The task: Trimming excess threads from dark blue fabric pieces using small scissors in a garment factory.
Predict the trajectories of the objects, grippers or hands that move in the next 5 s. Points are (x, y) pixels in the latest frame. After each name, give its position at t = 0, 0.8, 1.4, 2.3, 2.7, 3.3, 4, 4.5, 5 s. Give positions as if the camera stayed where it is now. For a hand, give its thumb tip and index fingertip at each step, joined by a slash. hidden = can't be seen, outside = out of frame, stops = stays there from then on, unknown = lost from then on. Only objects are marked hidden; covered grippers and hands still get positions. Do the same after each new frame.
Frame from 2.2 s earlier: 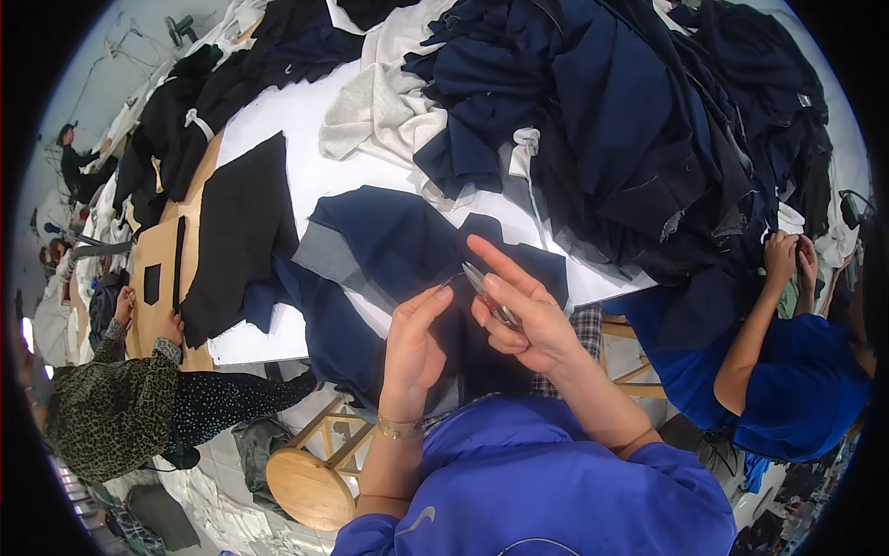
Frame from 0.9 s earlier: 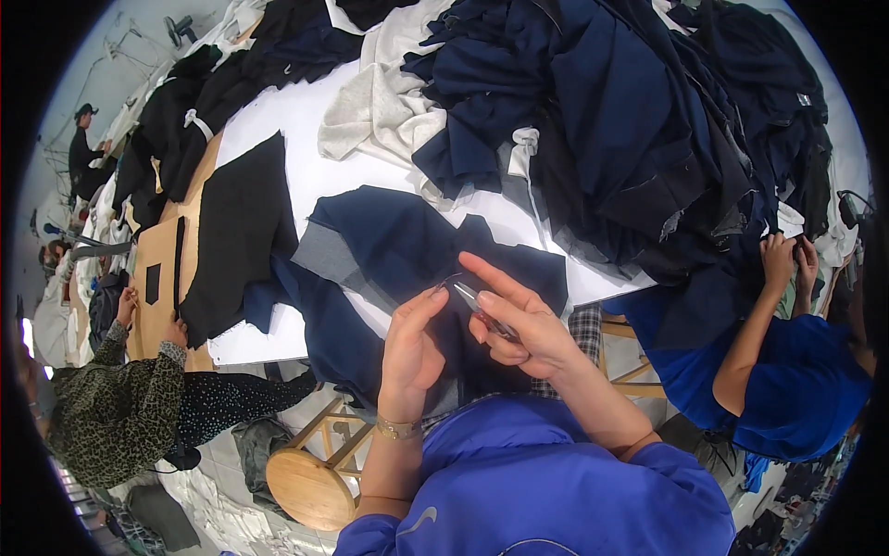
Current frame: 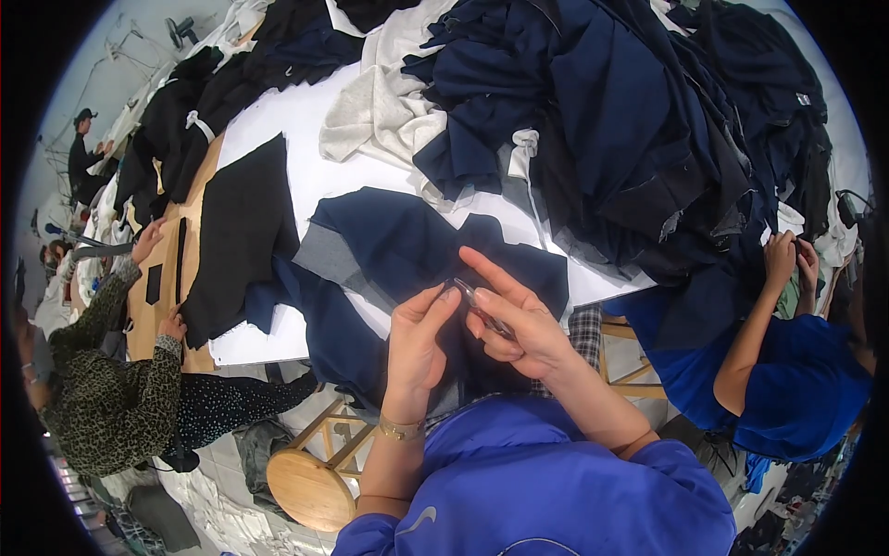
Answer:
small metal thread snips with red handle: (482, 309) (480, 308) (479, 308) (480, 306) (478, 308) (488, 291) (482, 301) (478, 308) (478, 308)

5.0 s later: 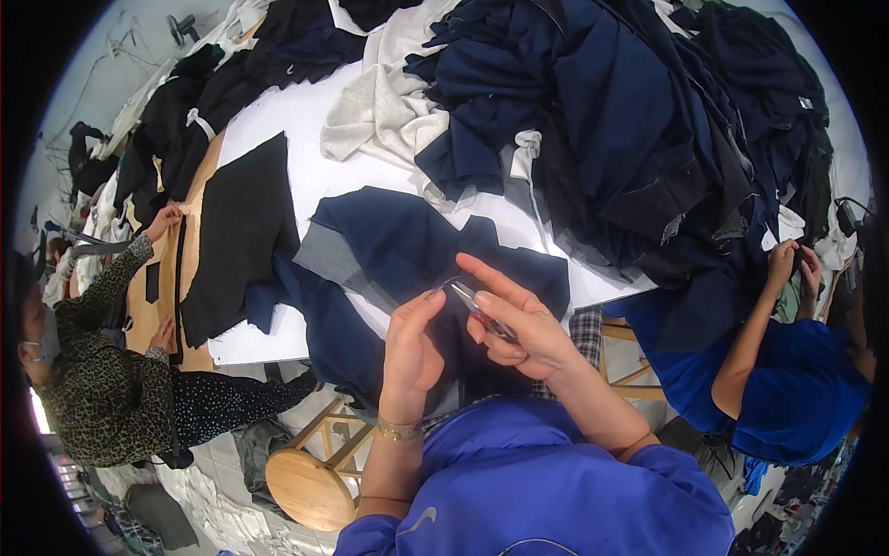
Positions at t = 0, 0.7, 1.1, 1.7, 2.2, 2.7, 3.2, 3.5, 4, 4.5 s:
small metal thread snips with red handle: (481, 310) hidden hidden (485, 306) (498, 294) (511, 282) (545, 266) (571, 271) (585, 263) (585, 261)
dark blue fabric piece: (438, 299) (438, 299) (438, 299) (438, 299) (438, 298) (444, 296) (471, 299) (495, 299) (507, 299) (496, 294)
left hand: (435, 295)/(456, 287) (436, 294)/(456, 285) (433, 295)/(453, 285) (429, 294)/(451, 283) (426, 294)/(447, 281) (443, 294)/(455, 278) (494, 300)/(490, 259) (524, 289)/(528, 273) (528, 281)/(529, 277) (506, 261)/(511, 264)

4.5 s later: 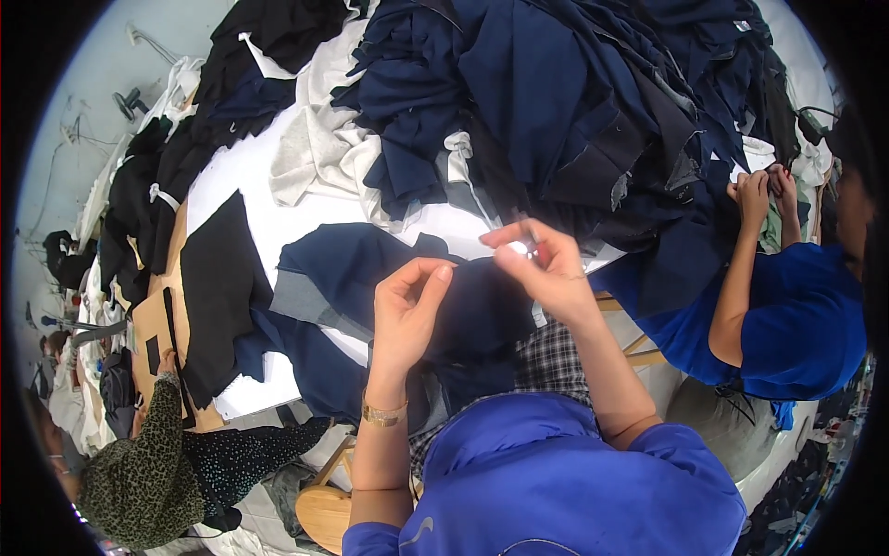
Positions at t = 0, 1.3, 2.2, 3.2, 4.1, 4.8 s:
small metal thread snips with red handle: (525, 250) (467, 287) (465, 287) (471, 286) (474, 291) (475, 296)
dark blue fabric piece: (444, 303) (426, 303) stops
left hand: (446, 270)/(453, 272) (438, 285)/(441, 267) (435, 285)/(442, 269) (444, 285)/(445, 267) (436, 284)/(444, 267) (435, 285)/(443, 268)
right hand: (501, 244)/(490, 238) (461, 295)/(445, 254) (460, 291)/(442, 251) (468, 273)/(452, 239) (477, 274)/(451, 249) (481, 276)/(452, 254)

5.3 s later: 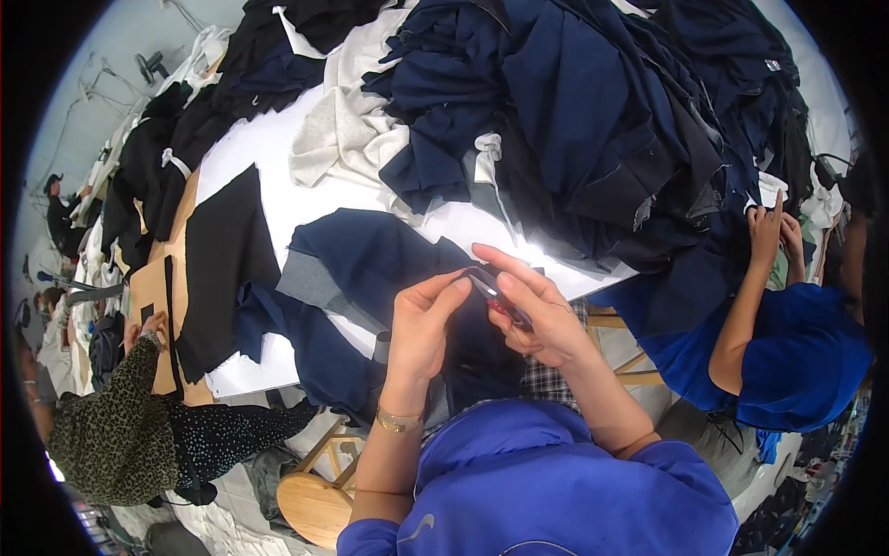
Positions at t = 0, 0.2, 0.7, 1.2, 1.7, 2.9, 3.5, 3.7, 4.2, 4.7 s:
small metal thread snips with red handle: (497, 297) (498, 299) (495, 293) (496, 288) (497, 284) (537, 258) (535, 267) (505, 293) (522, 252) (496, 301)
right hand: (505, 277)/(478, 254) (505, 276)/(478, 250) (502, 277)/(479, 244) (498, 273)/(479, 239) (498, 272)/(480, 239) (507, 246)/(513, 243) (512, 266)/(508, 249) (500, 283)/(491, 266) (529, 261)/(500, 246) (504, 295)/(481, 250)

